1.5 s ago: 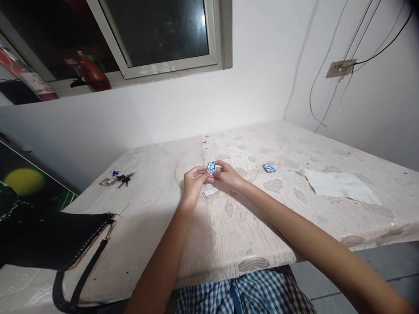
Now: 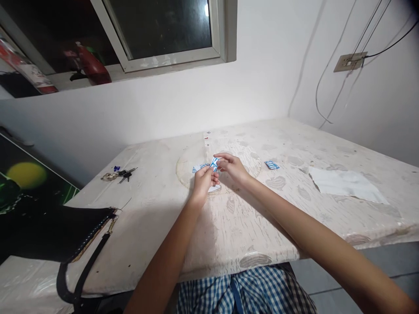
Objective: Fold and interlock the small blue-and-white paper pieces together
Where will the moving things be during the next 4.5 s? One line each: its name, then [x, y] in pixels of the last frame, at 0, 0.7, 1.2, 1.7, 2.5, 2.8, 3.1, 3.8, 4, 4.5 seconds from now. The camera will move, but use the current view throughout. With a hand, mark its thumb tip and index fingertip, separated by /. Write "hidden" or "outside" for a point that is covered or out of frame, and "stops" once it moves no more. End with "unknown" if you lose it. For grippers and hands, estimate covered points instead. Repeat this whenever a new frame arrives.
stack of blue-and-white paper pieces: [215, 164] [211, 169] [210, 168] [211, 167] [212, 167] [209, 161] [193, 157] [219, 165] stops
left hand: [215, 168]/[217, 171] [208, 163]/[209, 169] [208, 164]/[209, 169] [208, 167]/[211, 168] [215, 167]/[216, 169] [210, 166]/[211, 169] [197, 160]/[198, 163] [223, 168]/[222, 167] [224, 167]/[222, 165] [227, 170]/[224, 163]
right hand: [218, 163]/[214, 157] [215, 169]/[210, 165] [215, 169]/[211, 167] [218, 167]/[213, 164] [219, 166]/[213, 165] [219, 165]/[213, 155] [208, 190]/[209, 192] [217, 161]/[221, 163] [218, 160]/[223, 160] [219, 159]/[217, 155]

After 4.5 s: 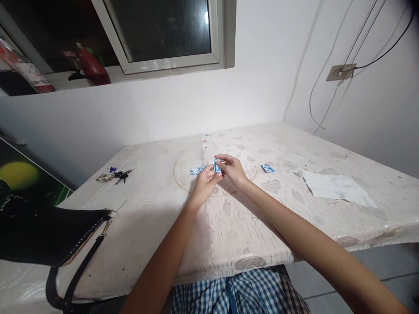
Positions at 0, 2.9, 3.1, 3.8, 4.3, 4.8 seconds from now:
stack of blue-and-white paper pieces: [216, 166] [193, 159] [177, 159] [179, 161] [194, 163] [196, 163]
left hand: [224, 173]/[222, 166] [197, 164]/[196, 164] [184, 165]/[181, 164] [184, 166]/[181, 165] [197, 167]/[198, 167] [200, 167]/[201, 168]

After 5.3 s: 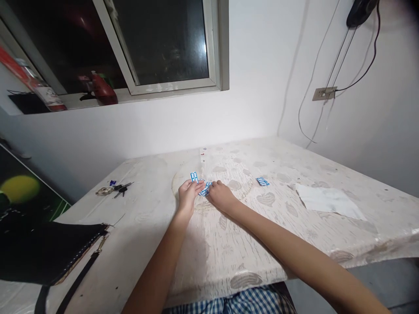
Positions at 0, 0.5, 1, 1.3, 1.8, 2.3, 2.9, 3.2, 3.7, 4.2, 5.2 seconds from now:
stack of blue-and-white paper pieces: [194, 177] [194, 176] [195, 177] [195, 177] [197, 178] [211, 183] [216, 183] [216, 183] [215, 182] [214, 181] [197, 178]
small blue-and-white paper piece: hidden hidden [225, 189] [224, 190] [218, 188] [217, 182] hidden hidden hidden hidden hidden
left hand: [198, 182]/[198, 182] [198, 182]/[198, 182] [198, 181]/[198, 182] [198, 181]/[199, 181] [201, 182]/[201, 182] [212, 188]/[214, 188] [219, 188]/[219, 185] [220, 188]/[221, 184] [221, 189]/[221, 183] [217, 186]/[218, 184] [200, 182]/[201, 182]
right hand: [209, 193]/[211, 193] [216, 193]/[217, 193] [228, 202]/[224, 191] [224, 196]/[227, 193] [226, 191]/[224, 189] [218, 179]/[214, 178] [219, 180]/[213, 176] [218, 179]/[212, 176] [218, 180]/[212, 175] [216, 180]/[212, 171] [212, 192]/[215, 191]

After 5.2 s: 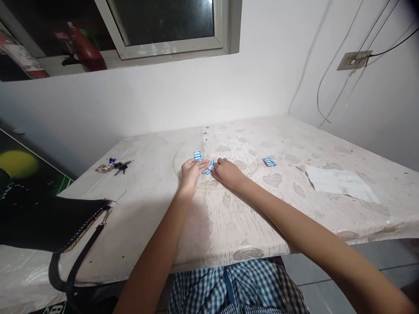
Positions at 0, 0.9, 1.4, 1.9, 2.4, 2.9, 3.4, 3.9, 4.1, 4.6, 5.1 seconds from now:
stack of blue-and-white paper pieces: [198, 156] [216, 163] [219, 163] [219, 162] [220, 162] [188, 153] [182, 151] [192, 153] [204, 158] [212, 159] [215, 156]
small blue-and-white paper piece: [211, 165] [220, 160] hidden hidden hidden hidden hidden hidden hidden hidden hidden
small blue-and-white paper piece: hidden hidden hidden hidden hidden [206, 172] [203, 173] [214, 165] [214, 153] [211, 154] hidden
left hand: [201, 161]/[203, 160] [218, 168]/[220, 167] [222, 166]/[224, 163] [224, 168]/[226, 160] [224, 168]/[225, 162] [192, 159]/[194, 159] [187, 157]/[187, 156] [195, 158]/[197, 159] [207, 162]/[208, 162] [214, 160]/[215, 159] [218, 160]/[219, 163]
right hand: [214, 171]/[217, 170] [226, 157]/[216, 156] [224, 159]/[216, 155] [223, 159]/[215, 155] [223, 161]/[215, 155] [213, 168]/[208, 162] [207, 174]/[204, 174] [220, 160]/[210, 159] [219, 155]/[211, 154] [218, 158]/[209, 157] [215, 158]/[212, 150]

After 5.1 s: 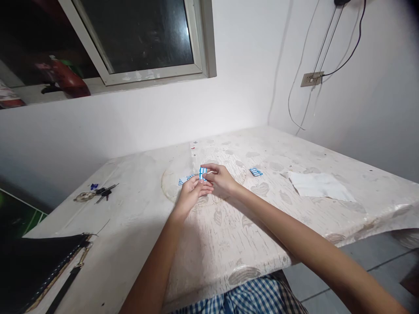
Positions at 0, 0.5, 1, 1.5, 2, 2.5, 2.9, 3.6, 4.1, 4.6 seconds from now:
stack of blue-and-white paper pieces: [204, 174] [203, 175] [203, 175] [180, 171] [184, 173] [185, 174] [186, 173] [200, 180] stops
left hand: [206, 178]/[208, 180] [209, 181]/[209, 178] [208, 179]/[209, 180] [185, 176]/[186, 178] [189, 177]/[192, 179] [191, 178]/[192, 180] [191, 178]/[193, 180] [203, 184]/[203, 185] [207, 185]/[206, 186] [203, 182]/[206, 184]
right hand: [204, 175]/[200, 168] [204, 177]/[199, 169] [204, 178]/[199, 170] [205, 195]/[199, 185] [206, 195]/[198, 184] [204, 193]/[200, 179] [209, 190]/[201, 177] [209, 176]/[203, 164] [207, 182]/[196, 170] [209, 189]/[192, 174]

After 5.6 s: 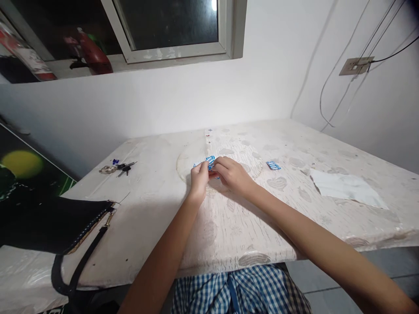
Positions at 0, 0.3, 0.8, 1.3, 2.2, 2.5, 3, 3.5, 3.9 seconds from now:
stack of blue-and-white paper pieces: [211, 162] [211, 162] [208, 163] [212, 161] [221, 167] [219, 165] stops
left hand: [211, 163]/[212, 168] [211, 162]/[210, 167] [207, 163]/[210, 166] [211, 162]/[216, 169] [220, 163]/[222, 165] [218, 163]/[217, 165] [216, 163]/[219, 164] [215, 160]/[220, 167] [218, 164]/[219, 170]
right hand: [221, 170]/[214, 174] [220, 169]/[213, 174] [220, 170]/[214, 172] [219, 168]/[213, 171] [221, 161]/[220, 161] [221, 162]/[220, 159] [223, 160]/[222, 161] [221, 160]/[221, 163] [221, 162]/[220, 165]

